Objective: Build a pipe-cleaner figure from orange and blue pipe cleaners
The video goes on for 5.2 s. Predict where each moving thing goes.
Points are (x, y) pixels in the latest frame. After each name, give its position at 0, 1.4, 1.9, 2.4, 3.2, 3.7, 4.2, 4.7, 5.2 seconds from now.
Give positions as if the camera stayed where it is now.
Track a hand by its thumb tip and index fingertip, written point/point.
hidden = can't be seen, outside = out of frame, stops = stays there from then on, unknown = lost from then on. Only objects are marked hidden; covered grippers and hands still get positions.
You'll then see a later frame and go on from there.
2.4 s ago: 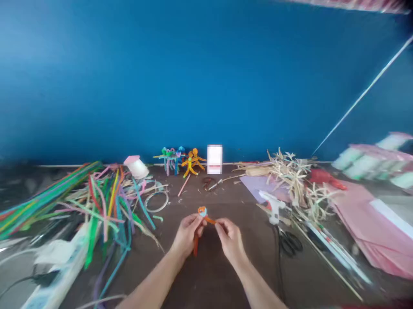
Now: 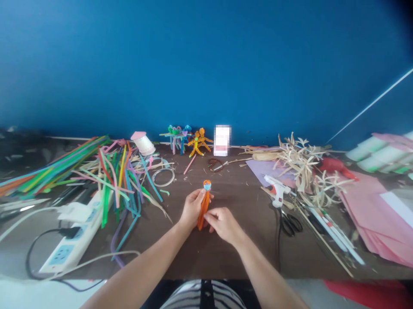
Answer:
orange pipe-cleaner figure with a blue head: (205, 200) (209, 203) (211, 202) (216, 205) stops
left hand: (207, 190)/(210, 193) (212, 196)/(214, 198) (214, 197)/(215, 202) (218, 204)/(221, 201) (221, 205)/(216, 208) (218, 198)/(217, 206) (220, 202)/(217, 207) (212, 204)/(214, 209) (200, 205)/(203, 208)
right hand: (206, 214)/(203, 225) (214, 202)/(214, 213) (216, 207)/(212, 210) (217, 199)/(216, 203) (221, 197)/(223, 202) (220, 198)/(222, 203) (219, 201)/(221, 205) (223, 197)/(227, 203) (222, 196)/(228, 203)

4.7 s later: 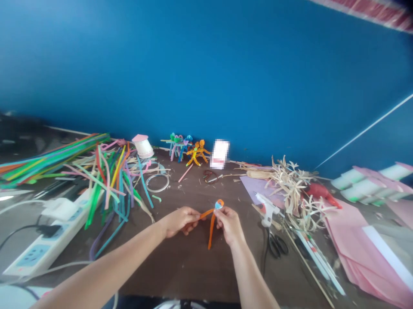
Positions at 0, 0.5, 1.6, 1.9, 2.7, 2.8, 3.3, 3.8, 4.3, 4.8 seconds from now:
orange pipe-cleaner figure with a blue head: (211, 216) (209, 218) (205, 212) (204, 214) (205, 226) (207, 223) (204, 221) (208, 225) (202, 225) (200, 227)
left hand: (203, 216)/(204, 222) (192, 216)/(193, 219) (211, 216)/(214, 205) (209, 210)/(211, 211) (200, 214)/(206, 212) (196, 209)/(206, 212) (208, 222)/(209, 227) (203, 220)/(201, 208) (213, 218)/(212, 206) (218, 214)/(216, 217)
right hand: (215, 210)/(217, 216) (214, 209)/(219, 216) (212, 216)/(210, 216) (219, 222)/(220, 218) (218, 215)/(218, 218) (221, 213)/(221, 214) (215, 213)/(215, 217) (216, 213)/(219, 220) (209, 218)/(208, 221) (209, 222)/(210, 228)

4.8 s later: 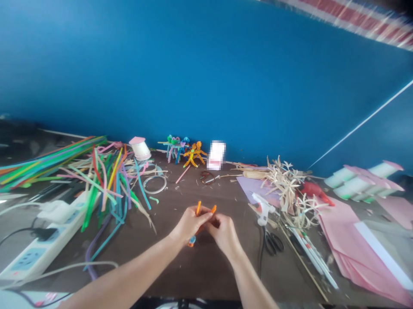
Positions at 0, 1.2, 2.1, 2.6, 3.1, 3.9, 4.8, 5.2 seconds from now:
orange pipe-cleaner figure with a blue head: (197, 227) (195, 231) (197, 224) (195, 222) (196, 224) (192, 227) (200, 225) (205, 207)
left hand: (214, 213)/(213, 216) (212, 217)/(208, 222) (207, 220)/(210, 225) (207, 216)/(208, 222) (209, 220)/(209, 228) (209, 220)/(208, 229) (202, 229)/(209, 226) (206, 238)/(213, 230)
right hand: (206, 222)/(207, 227) (214, 214)/(213, 215) (218, 218)/(215, 221) (213, 215)/(210, 220) (211, 220)/(210, 223) (211, 218)/(210, 220) (210, 223)/(208, 225) (221, 217)/(216, 217)

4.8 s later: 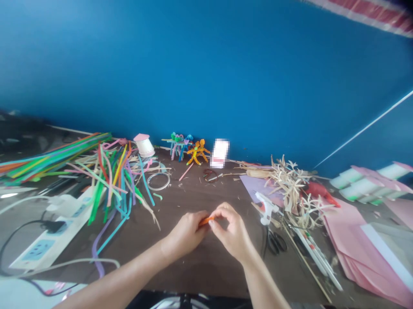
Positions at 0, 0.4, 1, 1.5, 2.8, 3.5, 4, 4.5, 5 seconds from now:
orange pipe-cleaner figure with a blue head: (203, 222) (208, 204) (204, 200) (203, 200) (201, 199) (199, 198) (200, 198) (203, 199) (207, 200)
left hand: (205, 226)/(212, 223) (210, 235)/(217, 228) (208, 211)/(207, 215) (208, 212)/(205, 215) (208, 211)/(205, 214) (207, 210)/(208, 208) (212, 214)/(210, 209) (211, 218)/(210, 213) (207, 219)/(207, 222)
right hand: (213, 220)/(211, 222) (224, 215)/(220, 214) (216, 227)/(210, 223) (213, 228)/(207, 227) (212, 226)/(210, 226) (215, 225)/(213, 226) (214, 225)/(210, 228) (211, 227)/(208, 230) (210, 227)/(206, 234)

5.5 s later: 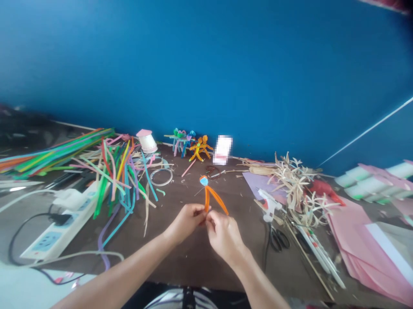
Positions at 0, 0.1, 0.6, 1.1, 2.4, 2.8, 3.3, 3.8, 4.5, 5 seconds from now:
orange pipe-cleaner figure with a blue head: (210, 195) (209, 194) (208, 192) (210, 195) (211, 196) (209, 198) (208, 201) (205, 207) (208, 211) (210, 212)
left hand: (211, 213)/(209, 220) (209, 210)/(209, 211) (212, 210)/(210, 208) (210, 210)/(210, 213) (212, 208)/(209, 215) (208, 200)/(211, 202) (207, 201)/(210, 205) (205, 201)/(203, 208) (209, 206)/(209, 214) (211, 205)/(209, 213)
right hand: (210, 222)/(207, 226) (208, 221)/(205, 222) (210, 217)/(208, 221) (210, 218)/(209, 223) (205, 217)/(204, 226) (210, 218)/(204, 225) (202, 222)/(199, 230) (217, 219)/(218, 225) (214, 206)/(211, 213) (214, 206)/(211, 212)

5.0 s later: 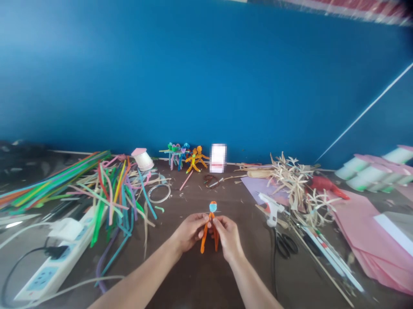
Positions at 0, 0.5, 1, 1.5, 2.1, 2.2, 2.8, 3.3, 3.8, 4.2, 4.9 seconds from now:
orange pipe-cleaner figure with a blue head: (211, 224) (211, 224) (208, 224) (204, 220) (202, 220) (202, 220) (202, 220) (215, 216) stops
left hand: (210, 216)/(209, 225) (211, 215)/(208, 223) (208, 213)/(206, 221) (204, 209)/(202, 219) (201, 209)/(199, 221) (201, 209)/(200, 222) (203, 208)/(205, 215) (195, 234)/(200, 224) (188, 230)/(190, 209) (178, 223)/(175, 200) (153, 195)/(153, 193)
right hand: (213, 217)/(211, 225) (214, 217)/(212, 225) (211, 220)/(208, 226) (211, 222)/(206, 226) (209, 222)/(210, 230) (209, 222)/(210, 231) (208, 225)/(209, 237) (228, 228)/(227, 222) (199, 245)/(211, 212) (198, 245)/(212, 212) (199, 249)/(214, 216)

